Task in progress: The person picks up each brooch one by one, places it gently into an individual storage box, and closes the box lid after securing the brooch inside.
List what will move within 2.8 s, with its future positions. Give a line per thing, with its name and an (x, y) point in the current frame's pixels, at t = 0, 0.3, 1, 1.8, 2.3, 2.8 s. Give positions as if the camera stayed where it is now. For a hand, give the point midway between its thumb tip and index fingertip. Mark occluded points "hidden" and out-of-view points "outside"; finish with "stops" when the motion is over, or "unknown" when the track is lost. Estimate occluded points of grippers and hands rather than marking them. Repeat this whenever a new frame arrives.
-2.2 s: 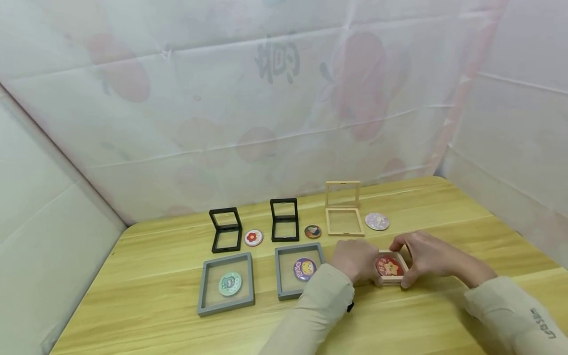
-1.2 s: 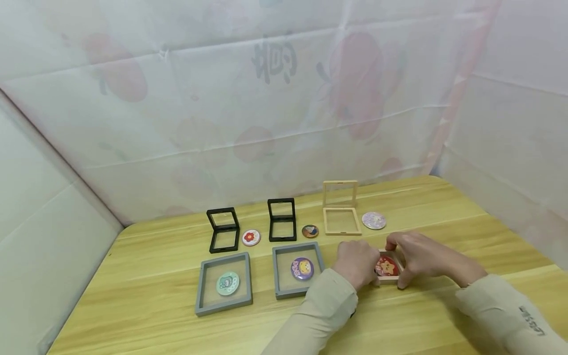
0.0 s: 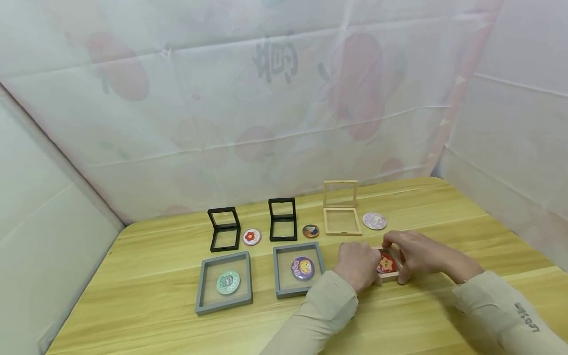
left hand: (384, 278) (382, 279) (378, 271) (331, 256) (310, 257) (295, 256)
right hand: (398, 270) (399, 270) (397, 262) (362, 239) (331, 231) (311, 233)

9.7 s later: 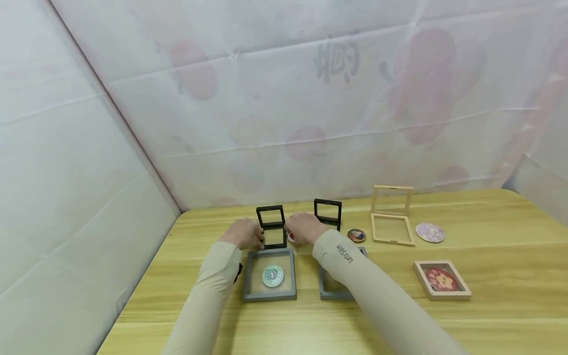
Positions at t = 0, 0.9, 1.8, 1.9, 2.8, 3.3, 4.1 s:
white brooch with red flower: (289, 234) (287, 234) (282, 236) (282, 236) (274, 236) stops
right hand: (297, 239) (293, 238) (288, 242) (287, 242) (279, 241) stops

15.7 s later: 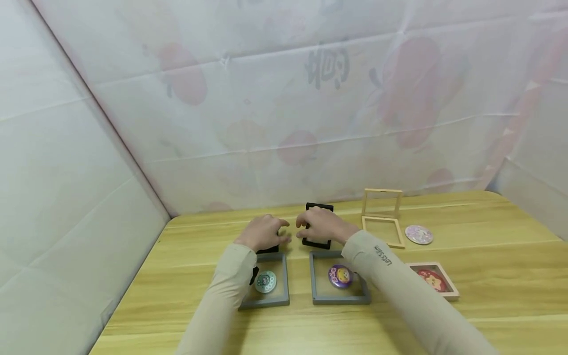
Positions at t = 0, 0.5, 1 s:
right hand: (301, 234) (310, 236) (318, 235)

